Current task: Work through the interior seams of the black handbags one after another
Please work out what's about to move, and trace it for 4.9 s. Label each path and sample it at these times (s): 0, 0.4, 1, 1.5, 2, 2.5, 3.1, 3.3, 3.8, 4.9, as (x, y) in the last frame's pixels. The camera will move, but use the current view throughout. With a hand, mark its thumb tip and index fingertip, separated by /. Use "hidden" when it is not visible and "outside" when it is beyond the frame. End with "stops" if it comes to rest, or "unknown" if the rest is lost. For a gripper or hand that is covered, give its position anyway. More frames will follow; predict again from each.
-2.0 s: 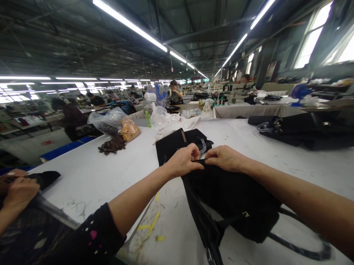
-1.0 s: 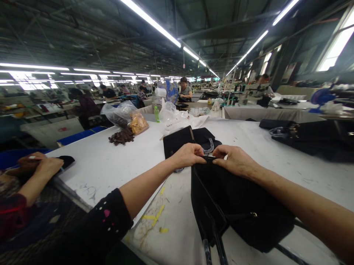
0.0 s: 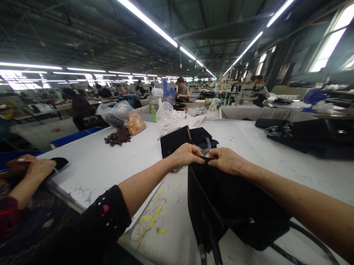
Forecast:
black handbag: (230, 205) (231, 205) (230, 205) (231, 205) (230, 205) (231, 205) (231, 206) (230, 205) (226, 209) (221, 210)
left hand: (205, 163)/(203, 162) (201, 164)/(200, 161) (199, 162)/(197, 163) (200, 162)/(198, 163) (204, 164)/(203, 159) (202, 163)/(206, 163) (206, 162)/(205, 162) (205, 163)/(207, 163) (202, 164)/(203, 166) (196, 175)/(198, 173)
right hand: (212, 163)/(215, 164) (213, 163)/(214, 164) (210, 160)/(209, 161) (208, 160)/(210, 163) (210, 160)/(209, 159) (217, 165)/(216, 163) (213, 165)/(211, 162) (216, 162)/(215, 160) (218, 183)/(223, 189) (201, 185)/(197, 184)

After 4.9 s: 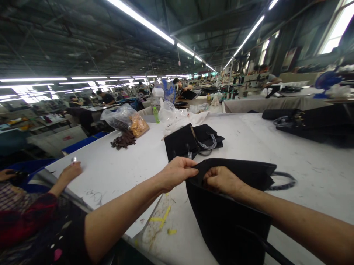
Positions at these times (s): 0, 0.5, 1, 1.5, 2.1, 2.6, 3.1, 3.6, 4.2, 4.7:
black handbag: (232, 210) (239, 214) (236, 212) (231, 211) (232, 216) (231, 214) (232, 214) (233, 215) (239, 218) (238, 217)
left hand: (203, 174)/(205, 172) (203, 178)/(207, 176) (203, 176)/(208, 175) (201, 177)/(205, 175) (200, 176)/(205, 175) (200, 176)/(204, 175) (201, 176)/(204, 175) (202, 177)/(205, 176) (203, 175)/(201, 176) (187, 147)/(188, 162)
right hand: (208, 183)/(204, 182) (204, 197)/(202, 198) (215, 167)/(211, 167) (217, 172)/(215, 174) (209, 173)/(212, 174) (210, 172)/(210, 172) (214, 177)/(211, 173) (214, 171)/(213, 174) (210, 171)/(207, 174) (207, 167)/(211, 176)

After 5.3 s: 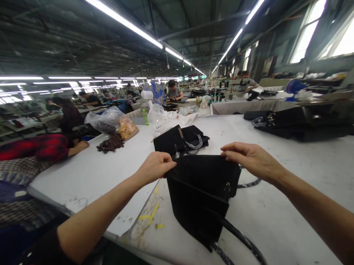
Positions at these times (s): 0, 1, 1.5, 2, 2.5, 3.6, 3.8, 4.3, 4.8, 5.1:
black handbag: (202, 193) (227, 177) (241, 167) (239, 196) (210, 183) (210, 182) (210, 182) (209, 178) (211, 178) (213, 179)
left hand: (175, 164)/(170, 171) (184, 147)/(185, 142) (206, 181)/(203, 166) (186, 187)/(194, 178) (187, 174)/(186, 168) (185, 168)/(186, 166) (185, 167)/(186, 166) (185, 164)/(185, 166) (187, 159)/(189, 162) (189, 160)/(191, 164)

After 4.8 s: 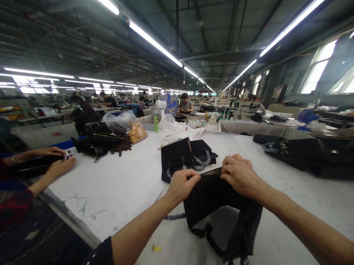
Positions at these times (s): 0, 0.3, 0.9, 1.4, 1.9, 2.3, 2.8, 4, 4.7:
black handbag: (224, 202) (227, 204) (226, 204) (227, 206) (227, 205) (228, 210) (228, 216) (230, 215) (221, 204)
left hand: (200, 176)/(202, 180) (202, 177)/(203, 182) (202, 178)/(203, 182) (223, 179)/(220, 180) (223, 179)/(218, 180) (225, 175)/(220, 177) (213, 178)/(209, 180) (219, 173)/(217, 175) (207, 167)/(208, 164)
right hand: (222, 173)/(223, 179) (228, 171)/(232, 178) (227, 170)/(228, 174) (230, 171)/(232, 176) (236, 173)/(234, 176) (237, 170)/(233, 168) (233, 179)/(231, 176) (233, 171)/(233, 168) (239, 188)/(235, 181)

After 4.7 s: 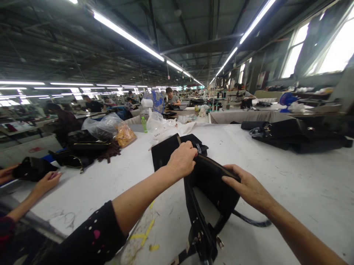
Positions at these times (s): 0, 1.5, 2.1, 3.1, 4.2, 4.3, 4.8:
left hand: (194, 162)/(195, 158) (193, 157)/(193, 158) (191, 159)/(197, 158) (203, 161)/(206, 158) (198, 157)/(197, 158) stops
right hand: (224, 177)/(221, 171) (226, 170)/(225, 169) (222, 167)/(224, 170) (222, 168)/(224, 171) (222, 168)/(224, 172) (221, 167)/(221, 169) (216, 162)/(217, 165)

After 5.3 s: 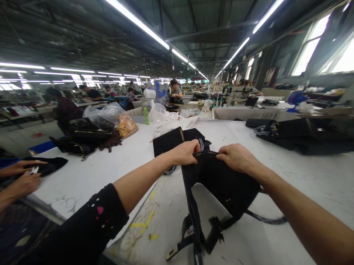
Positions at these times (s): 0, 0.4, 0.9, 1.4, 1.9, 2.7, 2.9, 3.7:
left hand: (197, 162)/(199, 152) (203, 161)/(203, 157) (201, 160)/(201, 158) (199, 162)/(201, 160) (200, 160)/(201, 157) (203, 156)/(201, 157) (202, 157)/(200, 157) (204, 154)/(200, 157)
right hand: (218, 155)/(218, 159) (224, 160)/(221, 157) (216, 157)/(213, 157) (215, 160)/(214, 160) (211, 158)/(208, 156) (210, 157)/(211, 158) (210, 157)/(211, 158) (207, 155)/(207, 157)

